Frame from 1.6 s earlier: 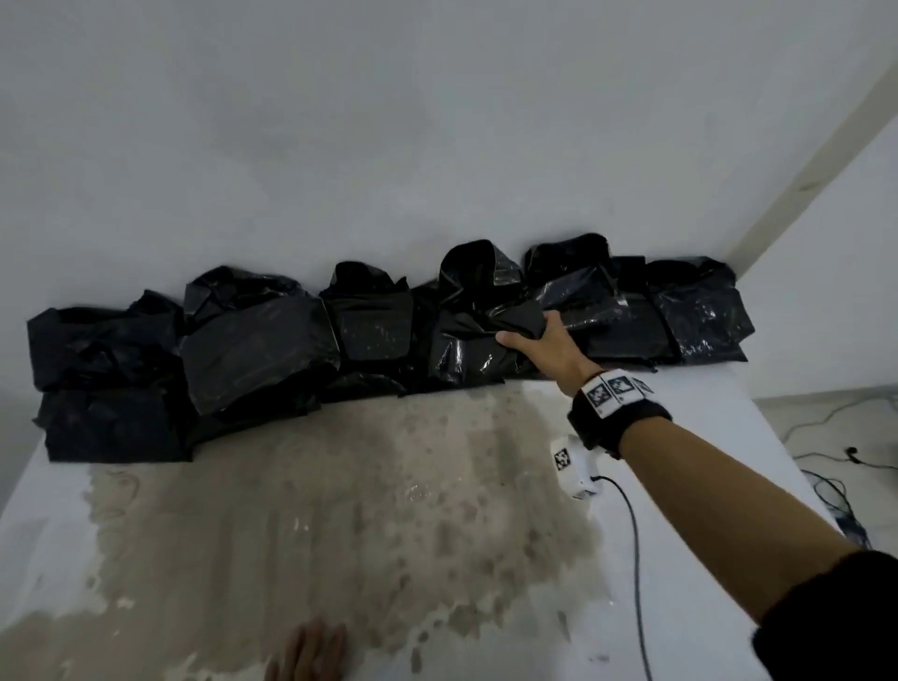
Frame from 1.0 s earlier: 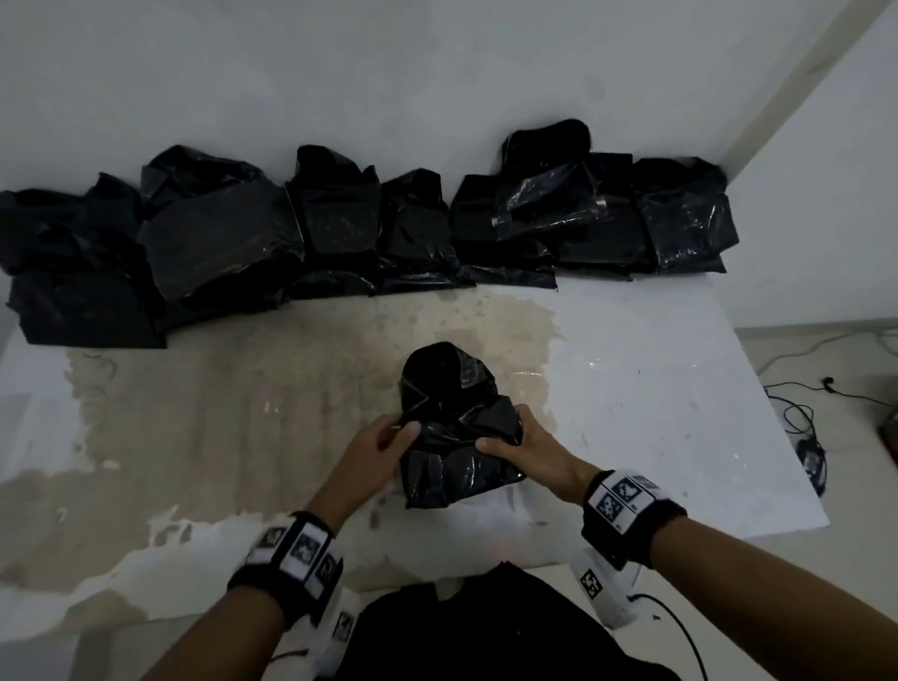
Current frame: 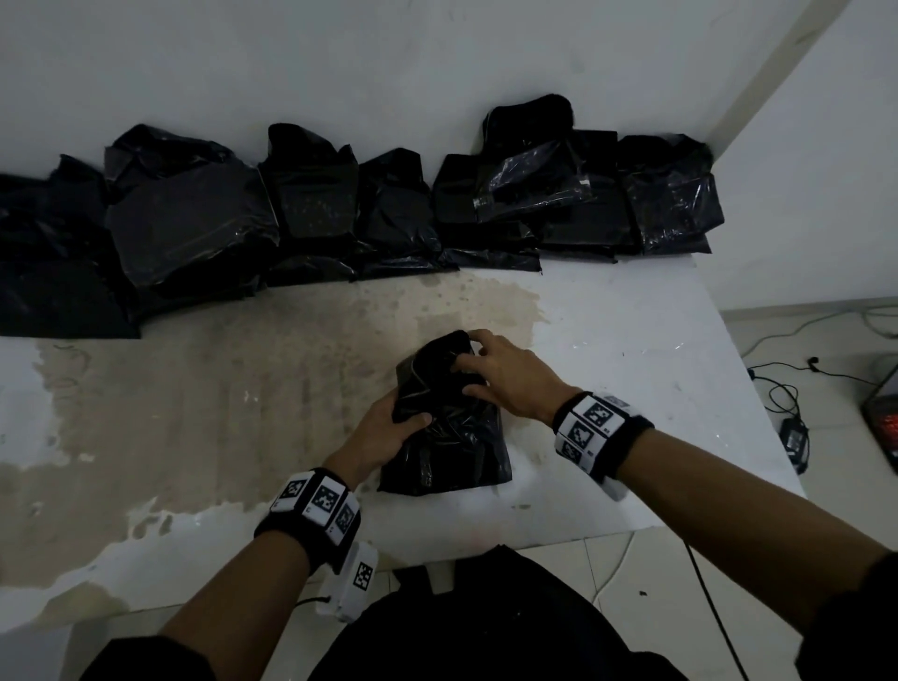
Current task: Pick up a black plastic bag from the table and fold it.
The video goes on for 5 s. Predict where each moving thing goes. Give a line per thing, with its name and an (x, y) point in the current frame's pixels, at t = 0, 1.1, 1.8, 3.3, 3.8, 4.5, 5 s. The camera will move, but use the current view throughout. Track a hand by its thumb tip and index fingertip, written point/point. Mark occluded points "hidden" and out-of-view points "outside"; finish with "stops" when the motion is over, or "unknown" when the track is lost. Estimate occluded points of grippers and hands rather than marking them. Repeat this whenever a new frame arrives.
black plastic bag: (446, 418) (444, 412) (429, 408) (430, 395) (427, 399) stops
left hand: (430, 412)/(427, 386) (401, 367)/(392, 368) (370, 345)/(379, 358) (392, 380)/(392, 391) (420, 400)/(392, 377) (417, 405)/(387, 373) (422, 410)/(395, 371)
right hand: (468, 388)/(459, 366) (507, 339)/(508, 345) (461, 377)/(454, 362) (478, 357)/(471, 363) (469, 356)/(465, 370) (470, 403)/(464, 385) (473, 415)/(461, 369)

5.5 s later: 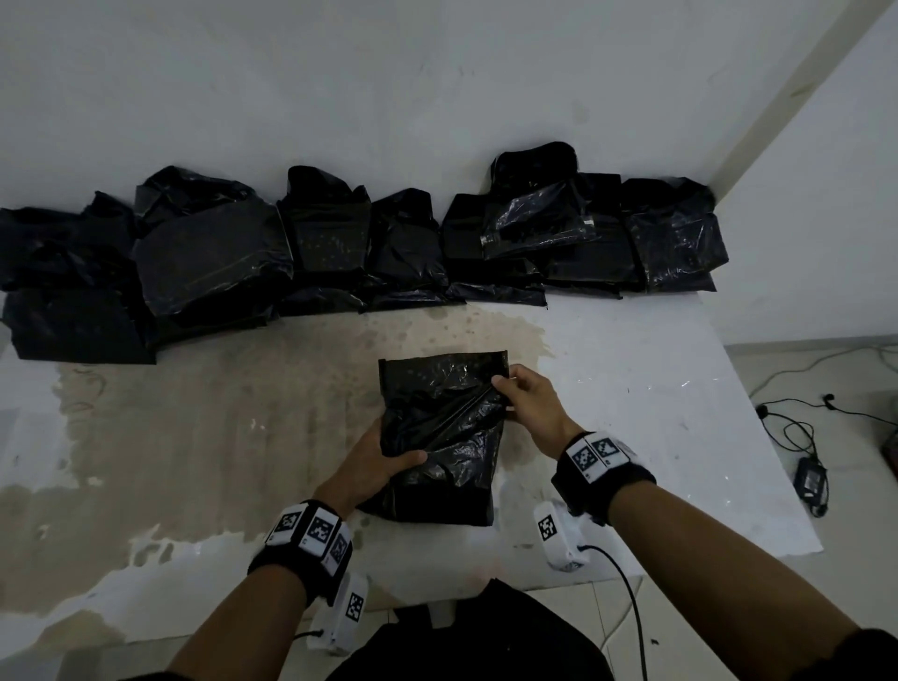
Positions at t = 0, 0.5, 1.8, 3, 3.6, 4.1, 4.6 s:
black plastic bag: (441, 438) (436, 434) (432, 435) (431, 432) (429, 425) (419, 420) (418, 418)
left hand: (429, 449)/(410, 410) (384, 384)/(384, 395) (393, 415)/(393, 396) (365, 357)/(369, 364) (368, 357)/(376, 373) (346, 355)/(352, 373) (342, 352)/(351, 361)
right hand: (494, 379)/(495, 387) (497, 376)/(493, 382) (483, 401)/(491, 401) (494, 393)/(509, 398) (493, 351)/(497, 366) (480, 344)/(475, 355) (482, 345)/(474, 352)

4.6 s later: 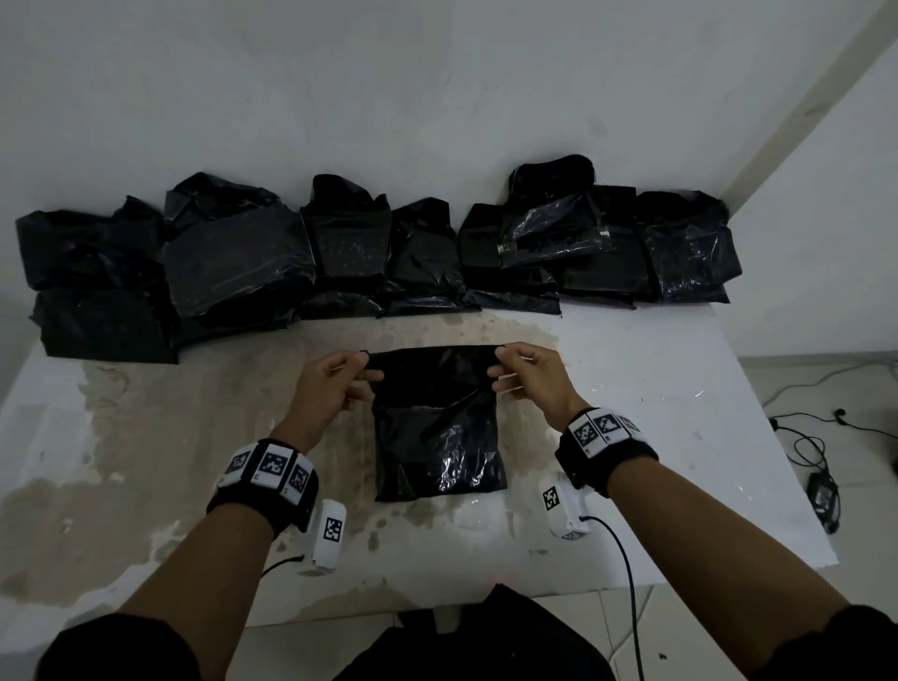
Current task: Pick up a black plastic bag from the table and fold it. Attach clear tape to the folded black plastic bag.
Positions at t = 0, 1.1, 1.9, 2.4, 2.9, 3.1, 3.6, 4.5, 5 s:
black plastic bag: (436, 421) (437, 446) (439, 444) (437, 444) stops
left hand: (363, 355)/(371, 364) (382, 429)/(383, 406) (425, 451)/(422, 424) (418, 448)/(408, 414) (419, 455)/(402, 414) (445, 473)/(441, 436) stops
right hand: (500, 351)/(492, 357) (483, 412)/(480, 389) (442, 451)/(446, 419) (453, 454)/(456, 417) (462, 457)/(471, 415) (467, 457)/(473, 413) (651, 423)/(653, 397) (742, 396)/(734, 390) (748, 392)/(746, 391)

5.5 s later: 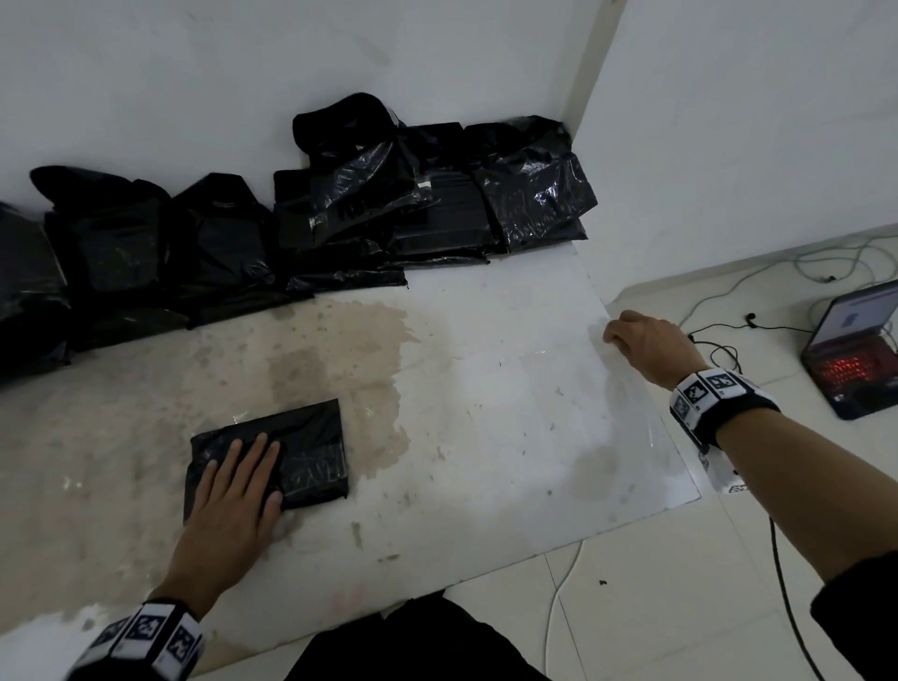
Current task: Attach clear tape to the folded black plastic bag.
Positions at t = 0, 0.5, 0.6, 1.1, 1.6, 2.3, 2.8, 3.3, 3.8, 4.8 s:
strip of clear tape: hidden (659, 372) (663, 375) (580, 382) (280, 425) (233, 473) (250, 496) (264, 499) (270, 494) (263, 498)
left hand: (277, 493)/(267, 447) (282, 503)/(278, 455) (283, 503)/(277, 455) (285, 515)/(284, 466) (177, 459)/(269, 434) (155, 515)/(165, 518) (160, 520)/(165, 526) (183, 510)/(189, 516) (188, 504)/(197, 513) (213, 519)/(220, 484)
right hand: (620, 340)/(613, 339) (659, 364)/(653, 367) (662, 371)/(656, 373) (579, 358)/(585, 368) (298, 349)/(304, 353) (305, 415)/(312, 415) (338, 472)/(331, 463) (350, 470)/(346, 472) (355, 471)/(348, 479) (335, 477)/(330, 470)

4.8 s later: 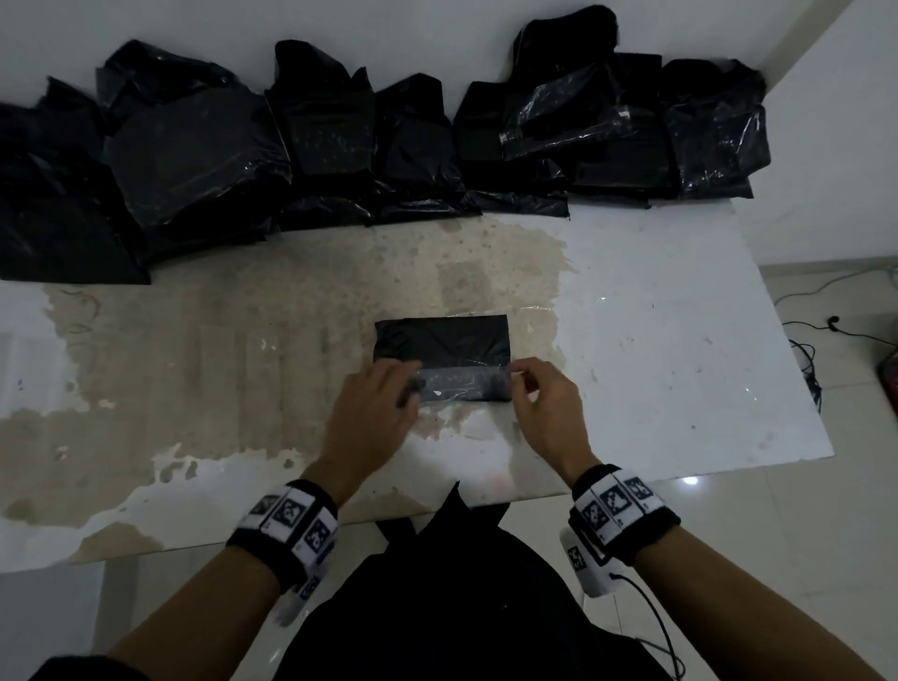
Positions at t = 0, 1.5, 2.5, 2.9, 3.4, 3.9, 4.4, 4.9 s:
strip of clear tape: (452, 383) (444, 382) (444, 384) (440, 386) (440, 386) (443, 386) (430, 384) (431, 383)
left hand: (414, 392)/(414, 365) (437, 430)/(431, 381) (438, 430)/(432, 382) (438, 431)/(433, 383) (442, 430)/(435, 382) (443, 428)/(438, 381) (385, 412)/(374, 382) (371, 381)/(371, 376)
right hand: (517, 377)/(510, 371) (502, 397)/(515, 372) (512, 375)/(500, 396) (511, 370)/(505, 396) (480, 369)/(503, 402) (509, 366)/(523, 362) (451, 402)/(466, 358) (449, 406)/(465, 360)

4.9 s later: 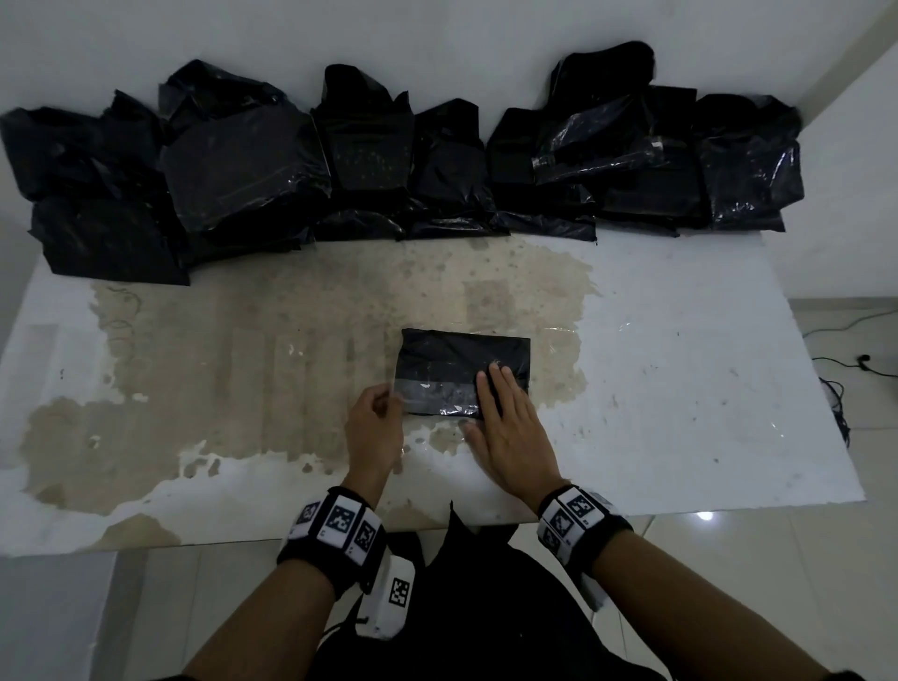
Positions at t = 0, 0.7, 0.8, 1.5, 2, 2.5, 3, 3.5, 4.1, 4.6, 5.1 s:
black plastic bag: (462, 374) (462, 374) (462, 374) (463, 375) (463, 373) (464, 374) (461, 371) (461, 373) (460, 374) (466, 371) (482, 348)
strip of clear tape: (452, 397) (454, 398) (454, 398) (455, 401) (455, 399) (459, 401) (453, 398) (453, 398) (451, 397) (458, 396) (470, 369)
left hand: (393, 392)/(393, 386) (377, 394)/(395, 389) (375, 390)/(373, 375) (395, 394)/(394, 387) (391, 386)/(394, 390) (426, 386)/(417, 420) (391, 381)/(405, 412) (380, 372)/(387, 393) (387, 378)/(396, 385) (412, 385)/(418, 391) (435, 361)/(440, 360)
right hand: (468, 422)/(487, 377) (467, 422)/(486, 377) (467, 422)/(486, 377) (467, 423)/(486, 377) (469, 424)/(484, 377) (468, 423)/(483, 377) (473, 426)/(482, 377) (473, 428)/(484, 377) (473, 428)/(484, 377) (470, 419)/(471, 340) (488, 397)/(480, 338)

